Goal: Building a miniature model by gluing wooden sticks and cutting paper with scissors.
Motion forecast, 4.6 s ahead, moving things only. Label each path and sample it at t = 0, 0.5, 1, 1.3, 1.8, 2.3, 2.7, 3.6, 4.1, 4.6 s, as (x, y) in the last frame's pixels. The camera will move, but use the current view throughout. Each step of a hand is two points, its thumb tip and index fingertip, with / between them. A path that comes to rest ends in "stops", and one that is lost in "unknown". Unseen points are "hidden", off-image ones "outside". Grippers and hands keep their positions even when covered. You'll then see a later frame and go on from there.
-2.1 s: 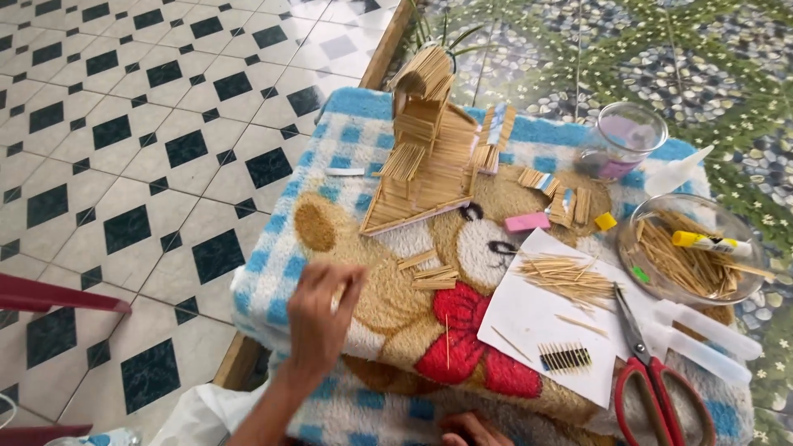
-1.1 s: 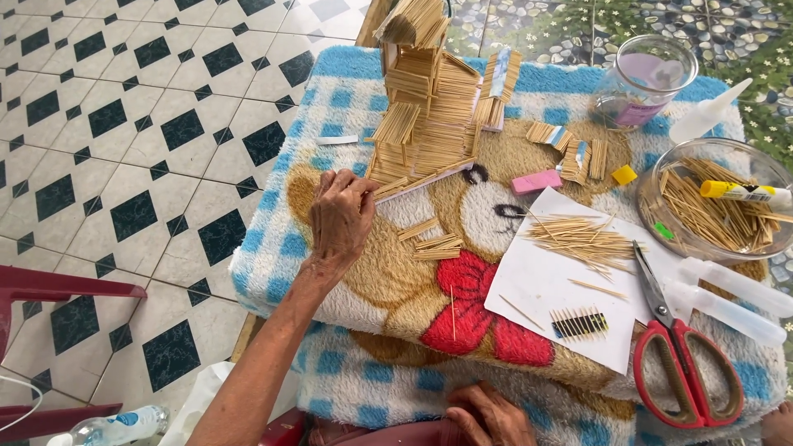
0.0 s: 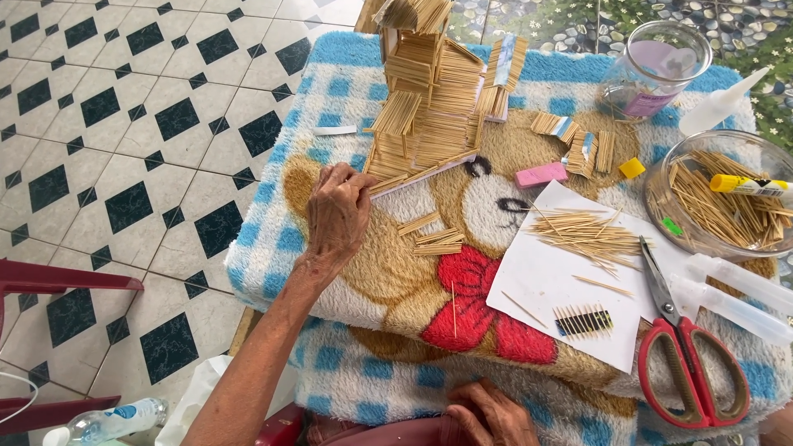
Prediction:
short wooden stick: hidden hidden hidden hidden hidden hidden hidden (406, 223) (397, 221) (411, 199)
left hand: (363, 184)/(371, 181) (363, 185)/(369, 181) (367, 185)/(368, 182) (367, 185)/(365, 184) (371, 185)/(369, 183) (351, 154)/(350, 163) (324, 124)/(334, 131) (321, 123)/(330, 144) stops
right hand: (452, 406)/(451, 399) (451, 406)/(451, 400) (452, 405)/(451, 398) (452, 405)/(451, 398) (452, 405)/(452, 397) (453, 405)/(452, 397) (454, 402)/(456, 399) (411, 224)/(410, 219) (406, 218)/(407, 216) (421, 198)/(420, 197)

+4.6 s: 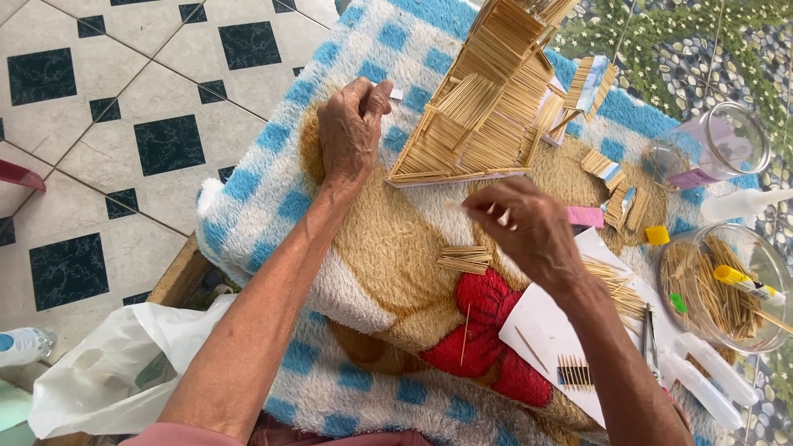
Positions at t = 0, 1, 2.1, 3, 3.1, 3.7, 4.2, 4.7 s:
short wooden stick: (461, 206) (474, 218) (465, 172) (460, 172) (459, 171) (462, 170) (459, 170) (472, 170)
right hand: (474, 209)/(473, 207) (486, 221)/(472, 221) (478, 166)/(478, 168) (473, 165)/(472, 169) (474, 165)/(472, 169) (474, 164)/(474, 168) (471, 165)/(471, 170) (485, 165)/(487, 165)

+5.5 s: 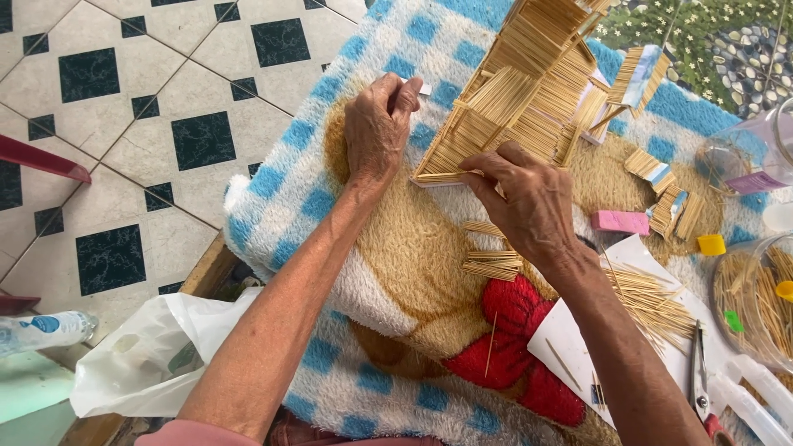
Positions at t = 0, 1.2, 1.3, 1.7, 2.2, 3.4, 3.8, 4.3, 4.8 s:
right hand: (465, 170)/(464, 169) (459, 167)/(460, 168) (456, 167)/(458, 170) (455, 168)/(455, 169) (503, 225)/(507, 223) (514, 246)/(513, 247) (513, 258)/(515, 254) (493, 234)/(498, 231) (503, 222)/(500, 217)

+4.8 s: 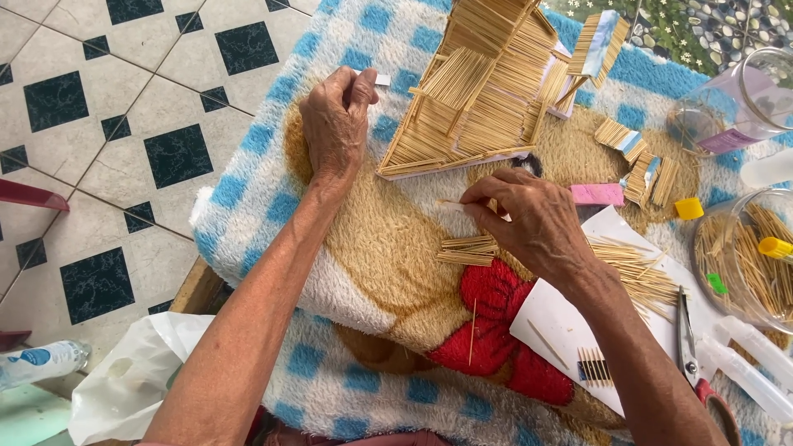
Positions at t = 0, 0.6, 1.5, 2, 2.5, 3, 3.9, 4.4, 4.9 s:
short wooden stick: (456, 203) (463, 191) (489, 145) (469, 151) stops
right hand: (470, 207)/(467, 202) (476, 202)/(467, 198) (500, 138)/(499, 139) (477, 148)/(479, 145) (472, 154)/(472, 150) (471, 155)/(473, 151) (469, 167)/(475, 142) (522, 167)/(523, 169) (475, 265)/(480, 252)

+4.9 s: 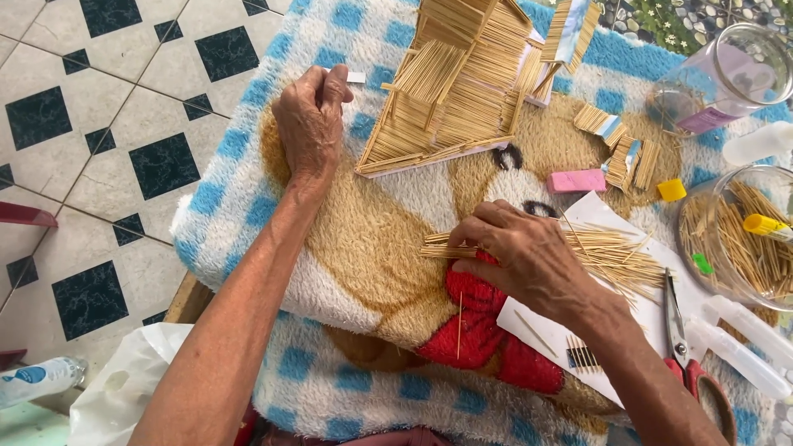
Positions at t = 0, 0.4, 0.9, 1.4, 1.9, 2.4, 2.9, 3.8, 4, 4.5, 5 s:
short wooden stick: (446, 245) (449, 241) (454, 231) (512, 129) (496, 129) (496, 133) (493, 134) (494, 133) (500, 137) stops
right hand: (457, 258)/(462, 245) (460, 244)/(459, 241) (461, 242)/(460, 236) (525, 129)/(526, 128) (511, 123)/(511, 124) (508, 129)/(508, 128) (507, 130)/(504, 130) (500, 135)/(504, 127) (522, 135)/(522, 123) (481, 346)/(473, 327) (442, 440)/(429, 442)

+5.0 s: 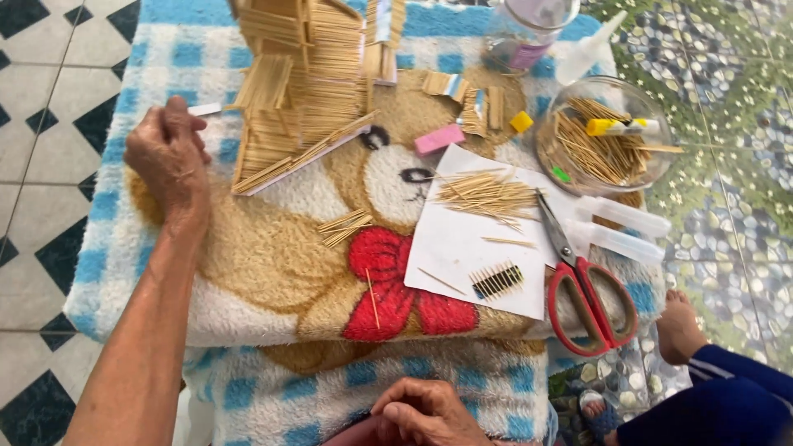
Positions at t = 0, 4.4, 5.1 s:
right hand: (384, 405)/(375, 412) (401, 397)/(401, 389) (401, 396)/(399, 385)

